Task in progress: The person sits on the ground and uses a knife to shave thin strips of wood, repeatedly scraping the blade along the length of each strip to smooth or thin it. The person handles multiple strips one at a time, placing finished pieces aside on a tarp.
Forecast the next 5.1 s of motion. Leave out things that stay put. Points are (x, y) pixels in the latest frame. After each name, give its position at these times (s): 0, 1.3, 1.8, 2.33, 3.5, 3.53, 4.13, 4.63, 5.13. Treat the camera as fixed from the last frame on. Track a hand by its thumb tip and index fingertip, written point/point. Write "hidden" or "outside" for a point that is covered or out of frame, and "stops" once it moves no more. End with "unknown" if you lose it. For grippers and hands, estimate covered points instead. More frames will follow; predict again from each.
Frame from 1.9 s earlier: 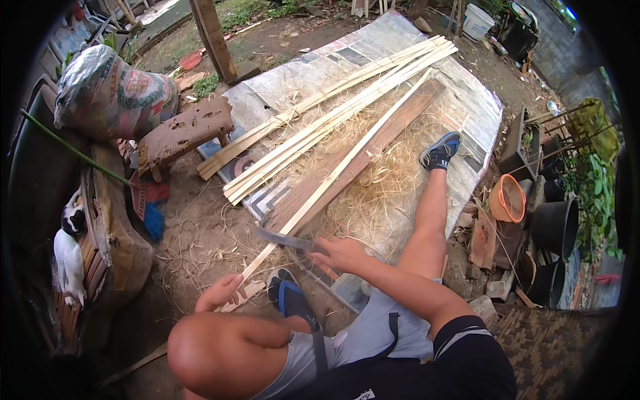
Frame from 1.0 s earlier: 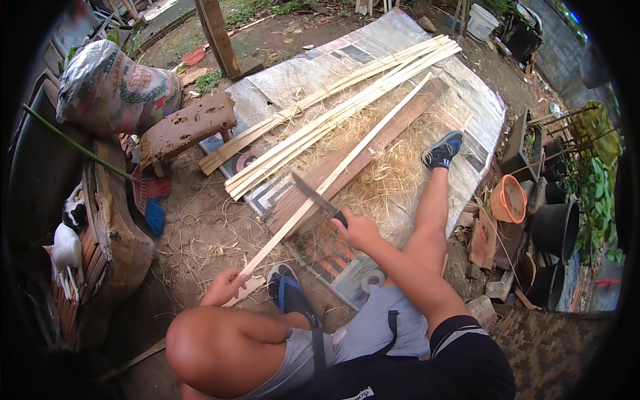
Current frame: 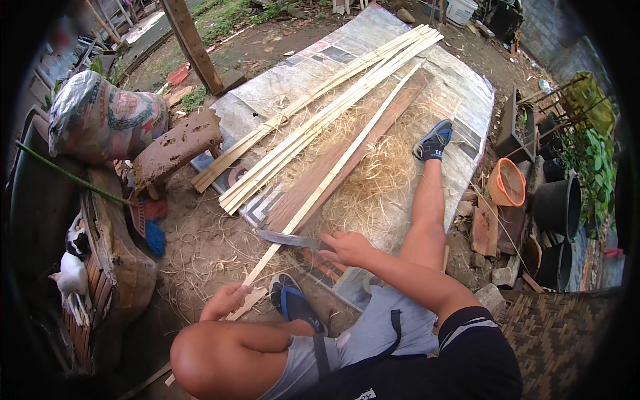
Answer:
knife with black handle: (296, 241) (305, 222) (296, 227) (285, 261) (314, 207) (334, 189) (300, 219) (284, 254) (351, 173)
thin pale wood strip: (324, 185) (326, 176) (317, 194) (315, 192) (318, 183) (313, 193) (315, 191) (317, 185) (310, 201)
left hand: (244, 287)/(247, 296) (255, 274)/(247, 280) (229, 295)/(229, 303) (230, 295)/(234, 307) (238, 288)/(242, 304) (237, 287)/(241, 304) (246, 280)/(249, 288) (263, 266)/(258, 275) (241, 293)/(239, 302)
right hand: (323, 252)/(330, 240) (319, 246)/(328, 234) (317, 245)/(327, 234) (321, 249)/(330, 237) (335, 222)/(343, 216) (338, 217)/(347, 211) (327, 230)/(335, 222) (316, 251)/(323, 240) (362, 192)/(373, 190)

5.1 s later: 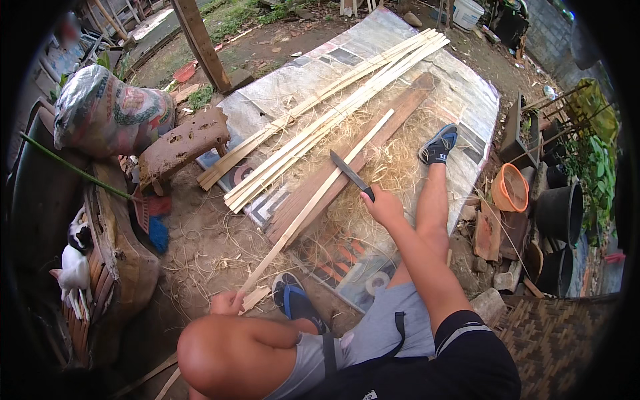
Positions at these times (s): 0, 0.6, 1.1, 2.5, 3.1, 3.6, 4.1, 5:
knife with black handle: (353, 176) (302, 231) (308, 215) (367, 177) (298, 239) (338, 191) (330, 192) (289, 252)
thin pale wood strip: (312, 203) (321, 192) (308, 200) (314, 206) (302, 211) (292, 223) (278, 233) (293, 219)
left hand: (243, 294)/(241, 303) (264, 271)/(257, 275) (241, 289)/(239, 297) (256, 273)/(250, 277) (244, 279)/(244, 298) (230, 295)/(231, 312) (239, 292)/(235, 297) (254, 276)/(253, 287)
right hand: (364, 195)/(375, 193) (319, 252)/(326, 238) (332, 229)/(341, 222) (364, 206)/(374, 204) (331, 236)/(340, 228) (348, 217)/(356, 212) (351, 215)/(360, 210) (318, 250)/(326, 238)

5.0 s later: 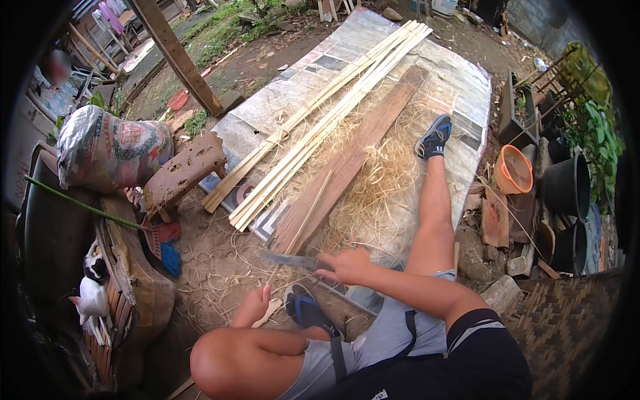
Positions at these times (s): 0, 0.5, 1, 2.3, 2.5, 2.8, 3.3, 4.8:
knife with black handle: (297, 262) (299, 271) (296, 252) (339, 211) (321, 236) (309, 255) (360, 199) (361, 200)
thin pale wood strip: (299, 230) (296, 233) (297, 232) (284, 256) (281, 259) (277, 264) (276, 272) (229, 343)
left hand: (267, 288)/(267, 299) (265, 282)/(259, 289) (270, 279)/(268, 288) (251, 300)/(250, 314) (249, 303)/(250, 317) (252, 302)/(250, 311) (239, 313)/(236, 325) (226, 186)/(221, 186)
right hand: (325, 258)/(333, 245) (331, 262)/(336, 249) (320, 271)/(326, 256) (343, 243)/(349, 232) (346, 247)/(351, 236) (338, 255)/(344, 242) (368, 217)/(376, 217) (368, 226)/(375, 220)

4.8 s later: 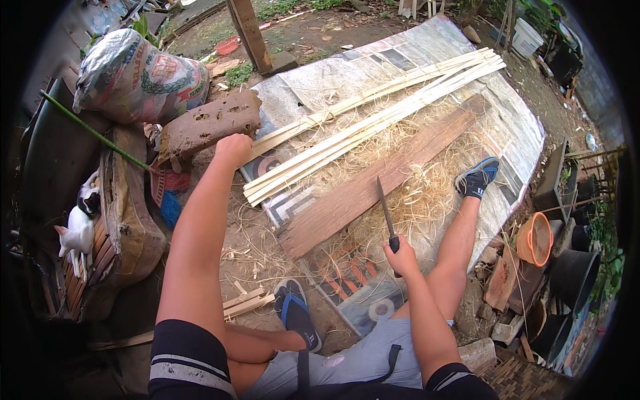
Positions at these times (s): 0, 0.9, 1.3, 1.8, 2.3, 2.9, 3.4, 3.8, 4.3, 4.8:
knife with black handle: (387, 215) (379, 213) (387, 208) (345, 242) (350, 220) (335, 219) (316, 241) (299, 257) (315, 238) (332, 218)
thin pale wood strip: (352, 103) (367, 77) (411, 152) (424, 157) (405, 178) (398, 175) (397, 174) (396, 176) (394, 176) (391, 175)
left hand: (252, 154)/(247, 151) (256, 137)/(250, 147) (306, 220)/(296, 230) (362, 200)/(349, 192) (392, 193)/(387, 190) (389, 181)/(381, 184) (390, 178)/(381, 186) (394, 181)/(382, 186) (393, 188)/(378, 181) (390, 180)/(380, 185)
right hand: (385, 244)/(394, 239) (378, 243)/(386, 238) (375, 237)/(383, 229) (335, 261)/(339, 252) (337, 279)/(341, 265) (313, 287)/(323, 269) (323, 295)/(323, 276) (317, 289)/(317, 280) (314, 286)/(315, 281) (328, 274)/(333, 261)

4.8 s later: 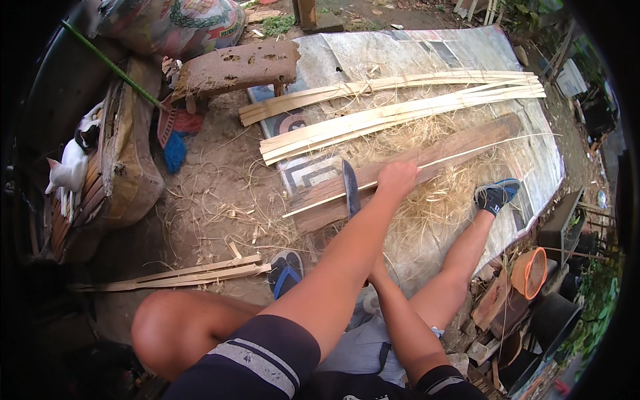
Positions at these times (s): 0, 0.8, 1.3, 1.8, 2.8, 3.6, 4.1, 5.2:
knife with black handle: (352, 194) (314, 226) (351, 203) (342, 206) (354, 193) (321, 204) (297, 225) (430, 216)
thin pale wood strip: (424, 166) (432, 169) (427, 169) (428, 170) (426, 165) (421, 164) (430, 169) (459, 156)
left hand: (422, 171)/(410, 173) (427, 172)/(414, 177) (426, 176)/(412, 175) (424, 178)/(410, 175) (425, 173)/(413, 172) (419, 169)/(408, 170) (425, 179)/(417, 170) (295, 198)/(295, 206)
right hand: (335, 253)/(342, 240) (321, 271)/(324, 256) (319, 265)/(320, 254) (316, 263)/(320, 249) (332, 257)/(333, 247) (310, 257)/(315, 252) (305, 276)/(306, 258) (408, 241)/(424, 232)

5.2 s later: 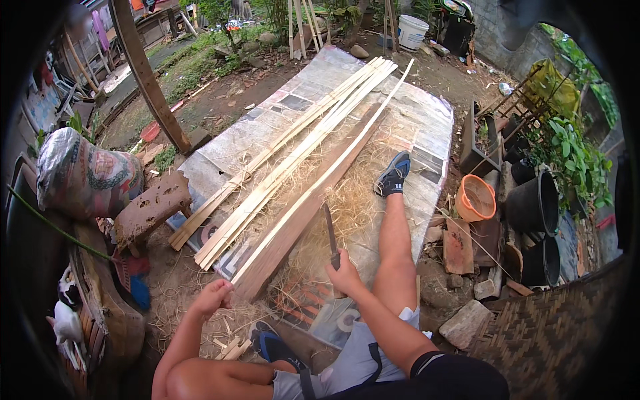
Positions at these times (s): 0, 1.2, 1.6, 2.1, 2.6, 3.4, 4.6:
knife with black handle: (331, 236) (338, 228) (295, 241) (272, 273) (330, 204) (295, 241) (287, 238)
thin pale wood strip: (320, 181) (307, 203) (306, 208) (302, 208) (301, 210) stops
left hand: (230, 285)/(234, 291) (233, 291)/(241, 297) (243, 298)/(242, 305) (235, 304)/(237, 314) (227, 315)/(229, 324) (237, 313)/(235, 322) (231, 319)/(233, 332)
right hand: (326, 264)/(338, 249) (334, 257)/(342, 248) (306, 266)/(318, 261) (297, 276)/(307, 270) (330, 231)/(340, 230) (325, 236)/(336, 234) (303, 259)/(313, 253)

